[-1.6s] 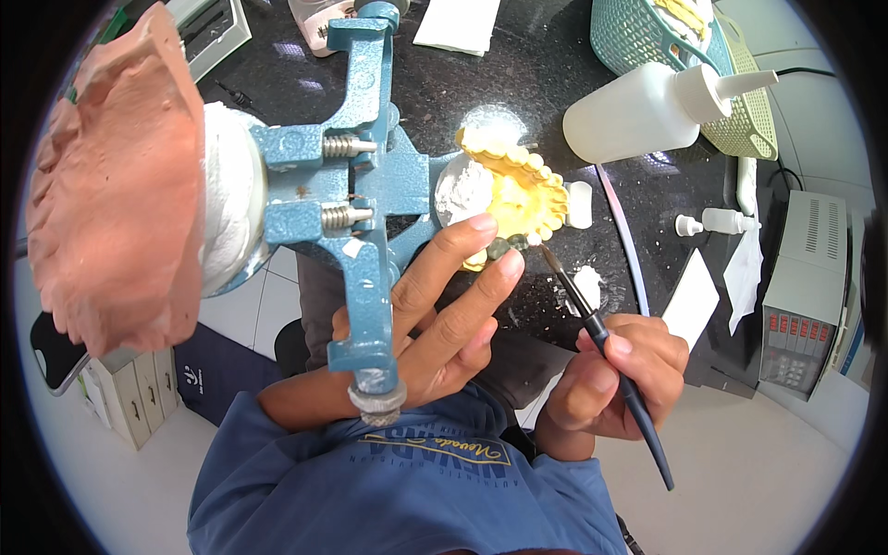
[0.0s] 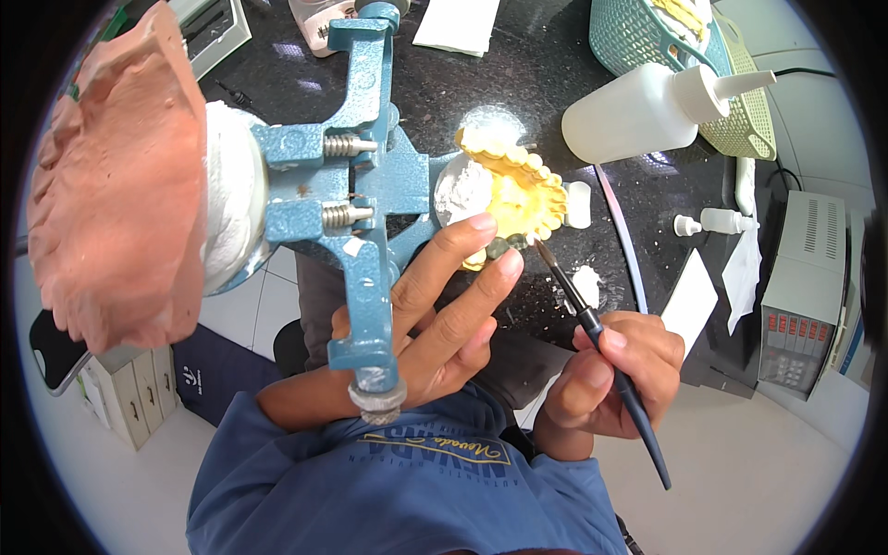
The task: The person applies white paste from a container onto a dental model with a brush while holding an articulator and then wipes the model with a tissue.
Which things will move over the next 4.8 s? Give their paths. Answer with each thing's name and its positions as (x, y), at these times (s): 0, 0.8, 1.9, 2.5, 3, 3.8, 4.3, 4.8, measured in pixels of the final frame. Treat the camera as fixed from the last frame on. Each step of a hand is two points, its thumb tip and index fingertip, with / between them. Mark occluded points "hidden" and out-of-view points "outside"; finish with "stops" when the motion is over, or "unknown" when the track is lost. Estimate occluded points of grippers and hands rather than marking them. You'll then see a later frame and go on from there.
dark-handled brush: (604, 350) (653, 416) (714, 361) (709, 351) (663, 320) (650, 311) (669, 333) (716, 366)
folded white tissue: (691, 298) (691, 298) (688, 313) (651, 260) (566, 244) (563, 240) (587, 237) (728, 295)
blue articulator with pink cast: (333, 194) (331, 192) (346, 170) (339, 232) (349, 231) (353, 236) (352, 219) (349, 183)
yellow dental model: (509, 198) (510, 199) (508, 196) (514, 216) (509, 215) (506, 216) (513, 218) (508, 203)
left hand: (467, 312)/(512, 256) (468, 313)/(510, 257) (471, 303)/(502, 251) (471, 322)/(503, 269) (468, 330)/(502, 280) (467, 330)/(500, 285) (463, 321)/(509, 271) (471, 311)/(508, 258)
right hand: (578, 344)/(608, 335) (615, 389)/(654, 379) (711, 317)/(720, 313) (654, 287)/(684, 278) (560, 294)/(562, 257) (545, 290)/(543, 248) (593, 286)/(613, 252) (741, 321)/(755, 306)

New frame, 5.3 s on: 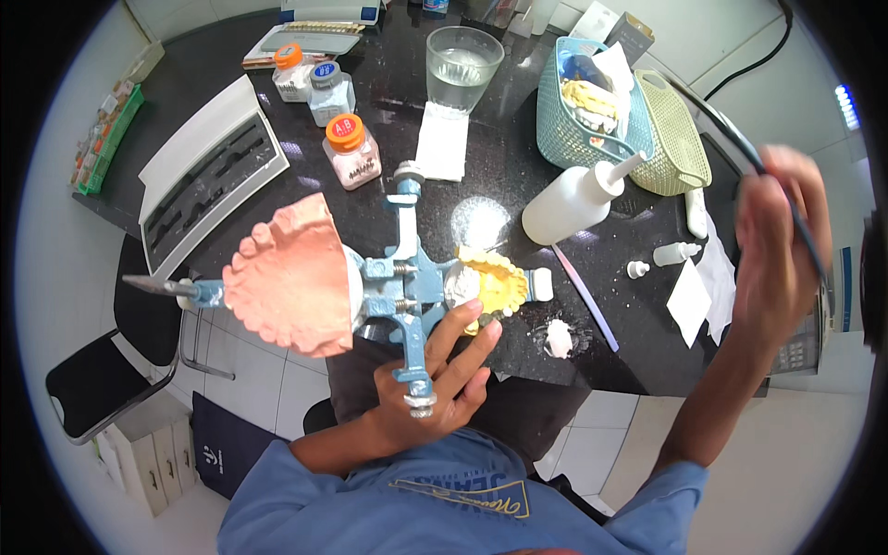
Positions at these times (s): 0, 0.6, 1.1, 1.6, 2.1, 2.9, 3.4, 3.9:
dark-handled brush: (760, 166) (539, 4) (638, 243) (537, 227) (529, 212) (617, 362) (583, 382) (580, 380)
blue articulator with pink cast: (394, 287) (411, 314) (399, 305) (397, 285) (399, 296) (374, 286) (373, 294) (374, 296)
left hand: (480, 364)/(496, 324) (484, 381)/(505, 340) (480, 375)/(499, 335) (478, 368)/(495, 324) (477, 371)/(497, 331) (473, 365)/(485, 326) stops
right hand: (780, 190)/(760, 156) (528, 13)/(541, 21) (662, 298)/(626, 237) (530, 222)/(523, 204) (518, 213)/(512, 196) (592, 345)/(589, 320) (552, 358)/(568, 347) (547, 358)/(561, 345)

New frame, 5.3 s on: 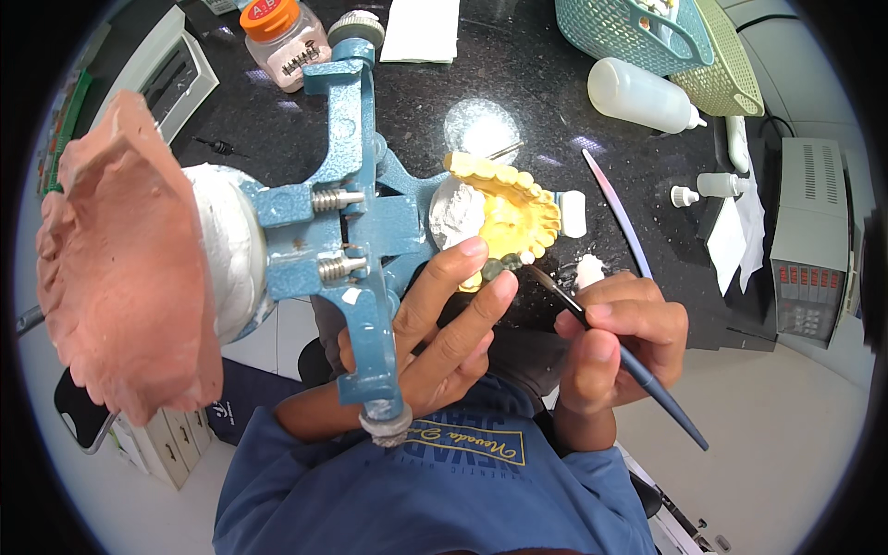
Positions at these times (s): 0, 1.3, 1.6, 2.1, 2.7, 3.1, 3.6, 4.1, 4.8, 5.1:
dark-handled brush: (620, 352) (708, 315) (627, 219) (614, 201) (734, 254) (751, 304) (750, 311) (747, 310) (740, 322) (723, 302)
blue articulator with pink cast: (333, 236) (329, 166) (325, 152) (323, 142) (388, 192) (418, 232) (436, 240) (440, 247) (425, 241) (399, 175)
yellow dental model: (502, 218) (499, 225) (499, 225) (493, 233) (586, 263) (609, 283) (614, 286) (609, 282) (594, 285) (590, 268)
left hand: (462, 323)/(506, 275) (413, 358)/(426, 351) (224, 381)/(167, 280) (155, 284)/(132, 142) unknown
right hand: (577, 318)/(597, 300) (676, 236)/(682, 206) (576, 234)/(590, 185) (572, 223)/(573, 160) (692, 235)/(722, 134) (752, 278)/(763, 169) (759, 287)/(766, 174) (755, 281)/(762, 177) (734, 301)/(754, 194) (697, 276)/(731, 191)

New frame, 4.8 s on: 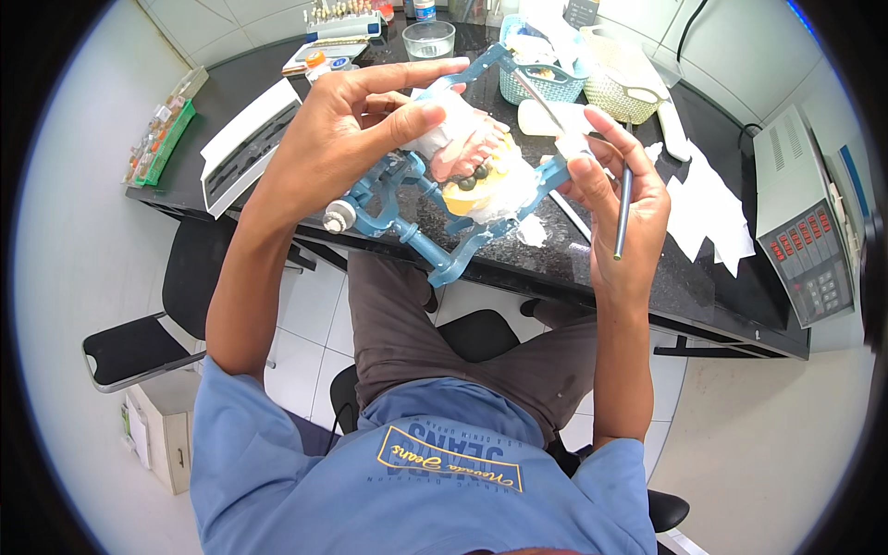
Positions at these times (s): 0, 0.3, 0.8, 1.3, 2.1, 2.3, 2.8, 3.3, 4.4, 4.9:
dark-handled brush: (624, 194) (619, 199) (576, 203) (548, 196) (541, 176) (542, 166) (474, 145) (476, 144) (576, 150) (543, 189)
blue articulator with pink cast: (413, 180) (405, 156) (380, 146) (388, 150) (392, 138) (390, 137) (392, 134) (389, 132) (381, 129) (381, 129)
yellow dental model: (488, 180) (489, 178) (462, 178) (459, 180) (464, 162) (464, 162) (457, 155) (463, 155) (551, 149) (517, 217)
left hand: (440, 116)/(454, 71) (401, 74)/(406, 36) (307, 97)/(319, 75) (302, 127)/(301, 99) (313, 138)/(332, 114) (347, 145)/(369, 115) (401, 159)/(415, 148) (398, 164)/(413, 170) (342, 191)/(345, 165) (491, 201)/(514, 185)
right hand: (568, 156)/(587, 116) (566, 173)/(586, 129) (524, 212)/(535, 157) (518, 215)/(517, 161) (519, 193)/(514, 148) (503, 196)/(509, 125) (449, 196)/(446, 103) (459, 180)/(447, 112) (520, 187)/(533, 84) (509, 265)/(485, 133)

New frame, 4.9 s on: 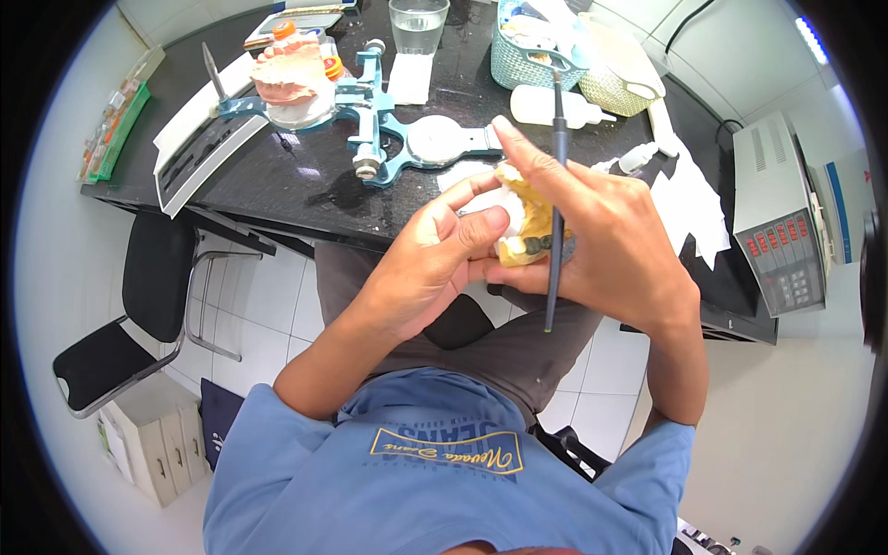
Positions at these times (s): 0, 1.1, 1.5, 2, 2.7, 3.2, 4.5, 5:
dark-handled brush: (558, 194) (548, 340) (570, 331) (564, 328) (624, 264) (611, 276) stops
yellow dental model: (522, 219) (456, 292) (475, 326) (470, 324) (469, 210) (482, 204) (484, 208) (487, 209)
left hand: (503, 206)/(514, 181) (461, 333)/(428, 255) (469, 352)/(473, 271) (486, 344)/(480, 290) (483, 227)/(456, 173) (496, 212)/(470, 159) (493, 215)/(474, 160) (502, 216)/(481, 167)
right hand: (512, 271)/(500, 128) (476, 329)/(515, 257) (507, 348)/(530, 257) (496, 345)/(519, 256) (598, 258)/(602, 249) (587, 273)/(595, 261) stops

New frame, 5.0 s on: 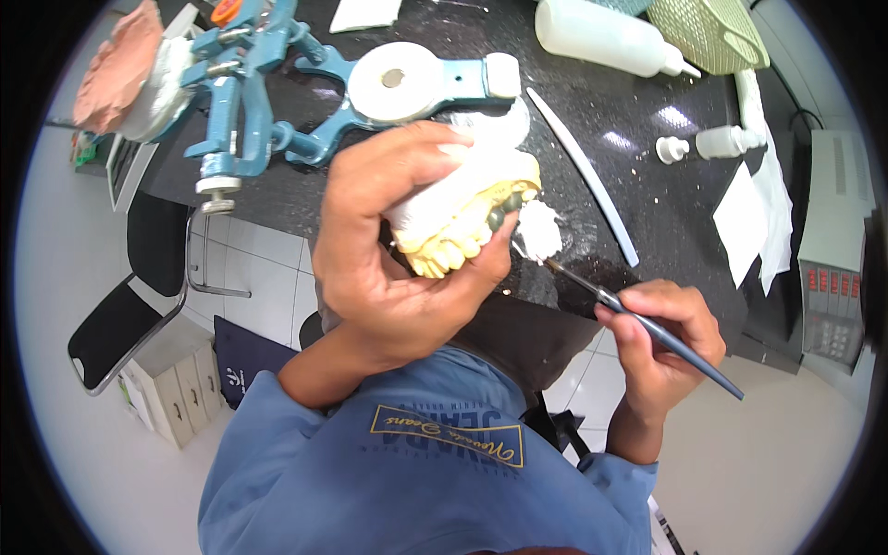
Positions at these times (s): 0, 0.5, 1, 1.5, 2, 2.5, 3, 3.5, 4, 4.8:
dark-handled brush: (644, 325) (587, 336) (575, 331) (575, 331) (576, 331) (579, 333) (584, 336) (696, 290) hidden hidden
yellow dental model: (466, 208) (467, 210) (469, 214) (469, 214) (468, 213) (469, 213) (466, 213) (460, 215) (475, 230) (474, 239)
left hand: (493, 218)/(442, 149) (510, 216)/(437, 166) (501, 222)/(428, 171) (500, 222)/(430, 171) (500, 226)/(428, 170) (501, 225)/(425, 172) (502, 225)/(426, 172) (500, 225)/(425, 183) (509, 246)/(442, 192) (511, 266)/(449, 203)
right hand: (608, 315)/(627, 298) (575, 355)/(612, 342) (560, 345)/(594, 330) (560, 344)/(594, 330) (561, 344)/(595, 330) (560, 344)/(594, 332) (575, 354)/(606, 334) (682, 336)/(710, 293) unknown

